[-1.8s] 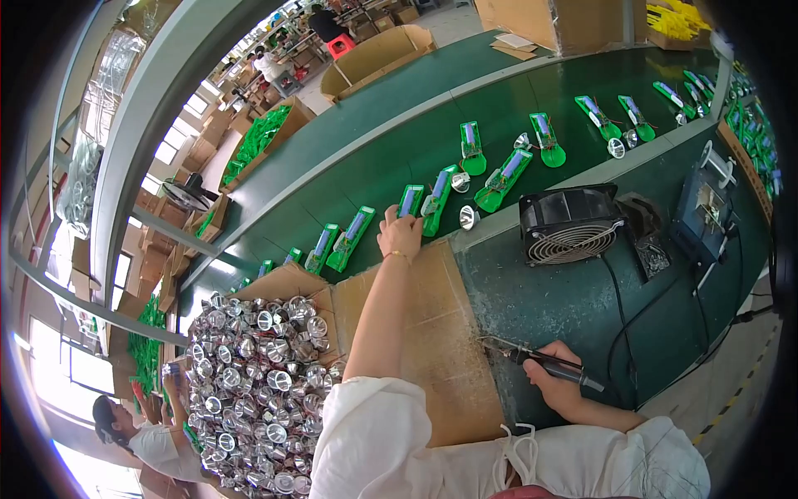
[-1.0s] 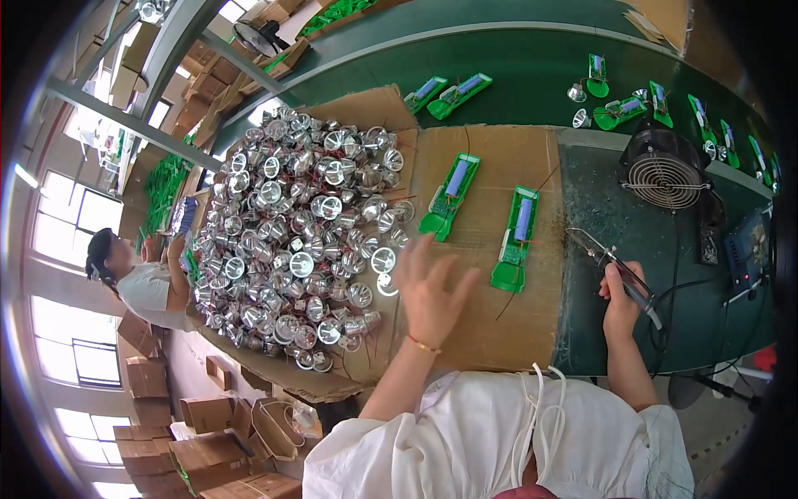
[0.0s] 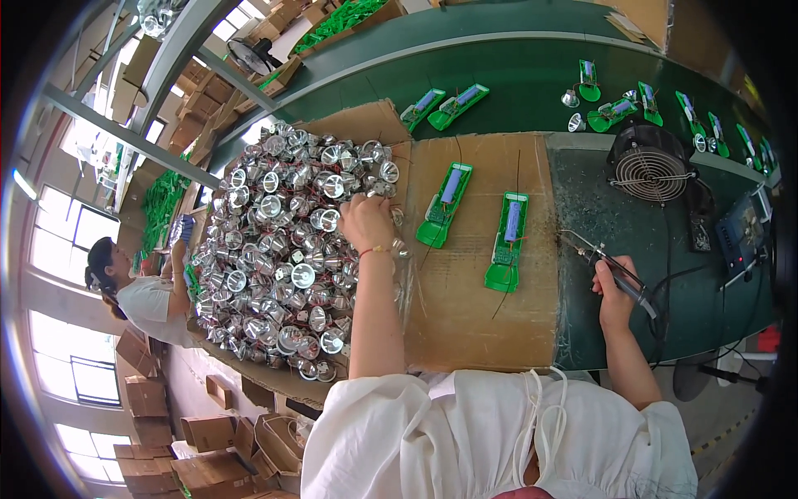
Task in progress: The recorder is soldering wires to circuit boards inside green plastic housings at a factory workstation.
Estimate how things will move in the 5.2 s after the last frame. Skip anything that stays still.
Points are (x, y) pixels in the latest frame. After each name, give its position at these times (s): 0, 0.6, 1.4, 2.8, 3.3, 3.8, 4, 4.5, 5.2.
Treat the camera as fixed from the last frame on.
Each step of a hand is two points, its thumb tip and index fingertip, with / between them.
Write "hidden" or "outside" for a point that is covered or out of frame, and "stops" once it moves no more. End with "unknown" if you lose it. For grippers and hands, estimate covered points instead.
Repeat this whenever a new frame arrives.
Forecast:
soldering iron: (616, 272) (583, 303) (576, 299) (581, 295) (611, 289) (612, 289) (617, 284) (618, 286) (577, 313)
green housing with battery: (507, 242) (507, 242) (507, 242) (507, 242) (515, 225) (560, 103) stops
green housing with battery: (444, 205) (444, 205) (444, 205) (444, 205) (444, 205) (442, 211) (503, 249) (510, 261) (510, 261)
silver reflector with wires: (369, 197) (412, 222) (484, 266) (484, 258) (508, 283) (545, 124) stops
left hand: (384, 201)/(380, 201) (488, 272)/(482, 275) (495, 272)/(490, 273) (494, 265)/(487, 272) (491, 264)/(487, 269) (465, 186)/(462, 160) (512, 217)/(501, 190) (423, 214)/(425, 209) (473, 293)/(472, 293)
right hand: (601, 258)/(605, 263) (566, 301)/(576, 296) (558, 292)/(567, 292) (568, 285)/(575, 286) (600, 278)/(605, 282) (596, 277)/(600, 280) (604, 271)/(607, 277) (604, 270)/(606, 276) (564, 305)/(567, 294)

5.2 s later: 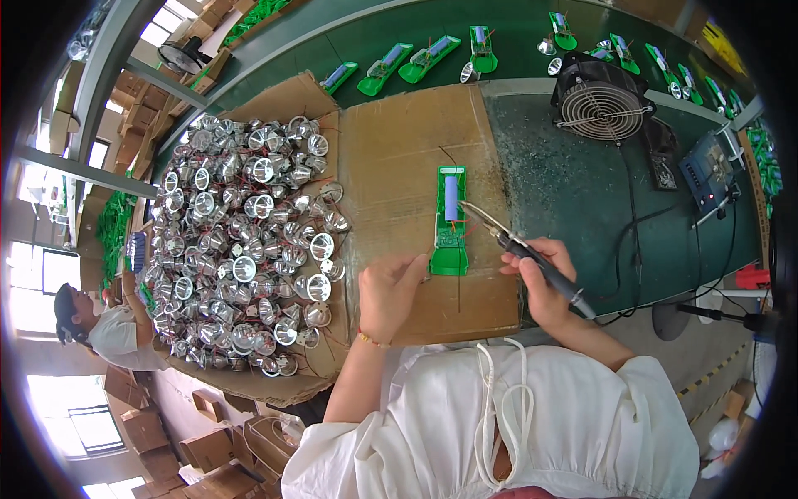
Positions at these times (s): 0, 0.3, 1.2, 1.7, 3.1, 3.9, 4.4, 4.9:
soldering iron: (539, 266) (550, 283) (547, 273) (541, 273) (556, 269) (565, 248) (571, 243) (579, 230)
green housing with battery: (429, 59) (429, 59) (429, 59) (429, 59) (429, 59) (429, 59) (450, 63) (459, 223)
green housing with battery: (385, 69) (385, 69) (385, 69) (385, 69) (385, 69) (385, 69) (421, 59) (378, 158)
silver reflector with wires: hidden hidden (423, 264) (422, 261) (440, 276) (550, 60) stops
left hand: (422, 260)/(421, 259) (441, 269)/(437, 271) (444, 257)/(440, 259) (442, 248)/(436, 255) (445, 247)/(437, 254) (512, 44)/(499, 28) (421, 91)/(417, 90) (418, 251)/(395, 236)
right hand: (523, 259)/(525, 247) (523, 277)/(534, 273) (527, 266)/(535, 264) (518, 266)/(527, 265) (538, 259)/(546, 258) (544, 240)/(555, 239) (550, 231)/(558, 233) (563, 215)/(566, 222)

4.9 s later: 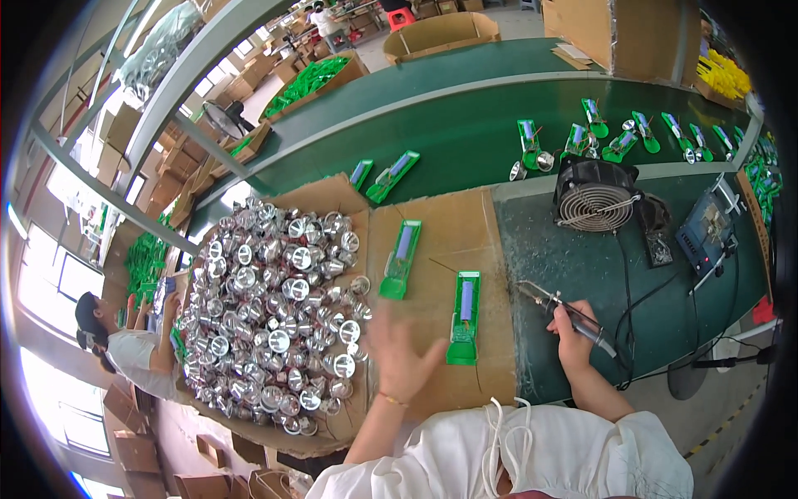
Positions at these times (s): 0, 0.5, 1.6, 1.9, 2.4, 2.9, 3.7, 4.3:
soldering iron: (574, 318) (575, 318) (548, 376) (542, 374) (539, 373) (547, 367) (554, 367) (535, 360)
silver reflector with wires: hidden (372, 338) (400, 336) (406, 325) stops
left hand: (431, 341)/(411, 327) (396, 346)/(384, 333) (437, 358)/(438, 355) (450, 355)/(446, 354) (462, 348)/(457, 351) (462, 345)/(456, 350) (431, 363)/(428, 356) (450, 343)/(445, 344)
right hand: (559, 307)/(563, 312) (559, 306)/(563, 309) (531, 370)/(538, 364) (520, 373)/(529, 367) (518, 368)/(527, 365) (528, 363)/(536, 360) (534, 361)/(541, 358) (512, 353)/(521, 353)

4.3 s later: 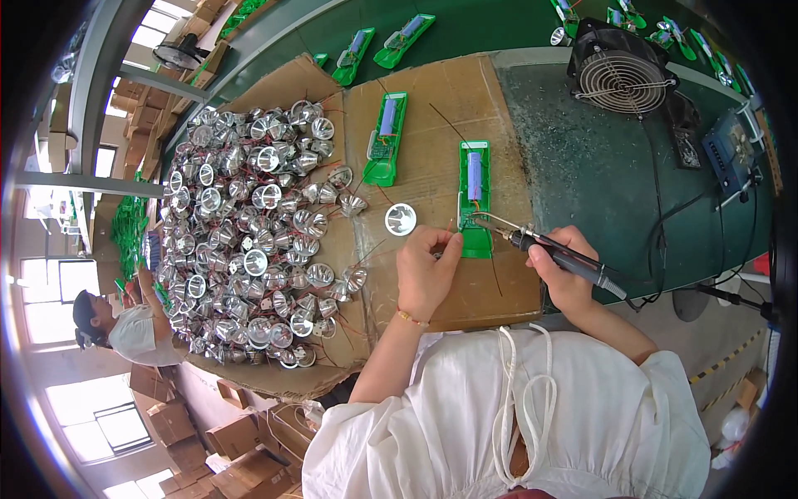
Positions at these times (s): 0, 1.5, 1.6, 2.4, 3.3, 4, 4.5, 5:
soldering iron: (561, 256) (571, 260) (573, 259) (589, 244) (603, 226) (602, 224) (606, 233) (570, 263)
green housing with battery: (385, 138) (385, 138) (385, 138) (385, 138) (470, 188) (475, 199) stops
silver reflector with wires: (400, 220) (398, 219) (398, 220) (495, 29) stops
left hand: (456, 236)/(449, 237) (470, 234)/(463, 240) (470, 234)/(463, 240) (489, 245)/(467, 246) (481, 180)/(452, 148) (416, 269)/(403, 260) (419, 220)/(423, 220) (463, 238)/(458, 239)
right hand: (533, 246)/(543, 247) (545, 252)/(555, 251) (547, 251)/(558, 249) (568, 230)/(576, 230) (581, 208)/(585, 208) (586, 206)/(588, 206) (584, 215)/(590, 213) (546, 256)/(556, 252)

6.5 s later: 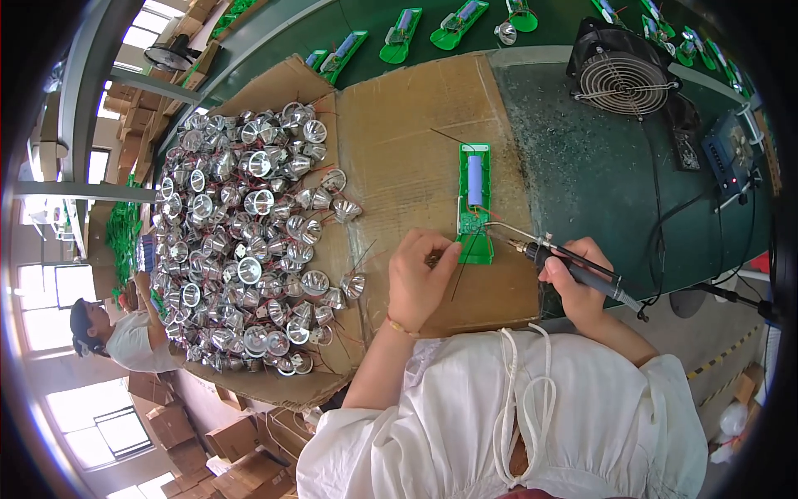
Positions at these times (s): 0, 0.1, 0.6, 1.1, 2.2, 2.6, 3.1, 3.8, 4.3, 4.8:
soldering iron: (574, 271) (569, 265) (564, 258) (576, 259) (592, 245) (589, 234) (598, 220) (607, 236) (578, 282) (574, 278)
green housing with battery: (459, 25) (459, 25) (459, 25) (459, 25) (459, 25) outside (479, 162) (487, 208) stops
green housing with battery: (400, 35) (400, 35) (400, 35) (400, 35) (429, 13) (431, 23) (422, 156) (427, 190) stops
silver reflector with wires: (433, 258) (437, 251) (439, 246) (439, 244) (394, 43) stops
silver reflector with wires: (353, 284) (353, 284) (353, 284) (353, 284) (353, 284) (353, 284) (353, 284) (400, 272) hidden hidden
left hand: (456, 243)/(448, 244) (458, 237)/(451, 240) (460, 235)/(454, 239) (460, 233)/(452, 238) (458, 37)/(451, 38) (443, 48)/(439, 50) (450, 209)/(445, 207) (396, 246)/(394, 250) (466, 249)/(461, 254) (464, 248)/(461, 255)
right hand: (549, 258)/(559, 256) (543, 256)/(554, 254) (538, 250)/(547, 251) (552, 249)/(560, 246) (566, 232)/(577, 234) (564, 223)/(575, 222) (580, 204)/(584, 208) (593, 220)/(597, 220) (551, 272)/(562, 269) (548, 269)/(559, 268)

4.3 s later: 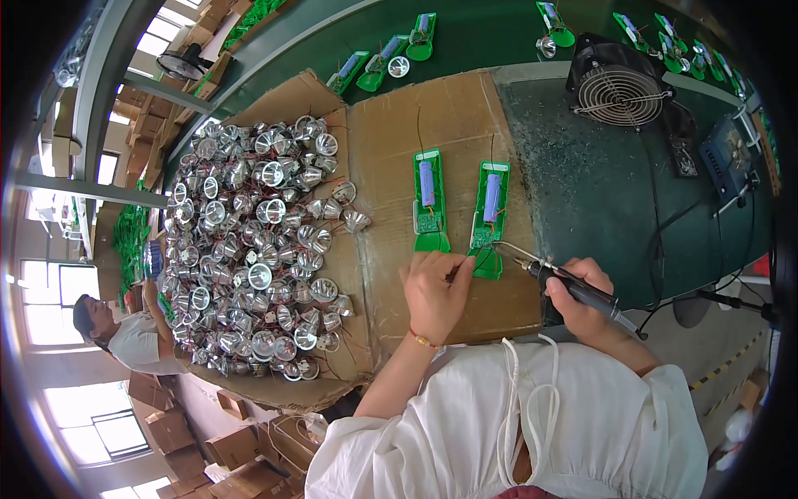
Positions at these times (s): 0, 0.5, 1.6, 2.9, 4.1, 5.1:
soldering iron: (576, 288) (573, 284) (573, 282) (573, 276) (608, 247) (610, 236)
green housing with battery: (489, 220) (489, 220) (489, 220) (489, 220) (502, 86) (516, 29)
silver reflector with wires: hidden hidden (449, 275) (449, 272) hidden (485, 51)
left hand: (467, 259)/(463, 264) (466, 258)/(463, 265) (468, 256)/(463, 265) (466, 254)/(462, 262) (492, 106)/(474, 117) (370, 215)/(355, 196)
right hand: (550, 279)/(561, 276) (547, 276)/(558, 274) (551, 276)/(560, 274) (553, 265)/(563, 265) (590, 232)/(598, 234) (595, 223)/(598, 225)

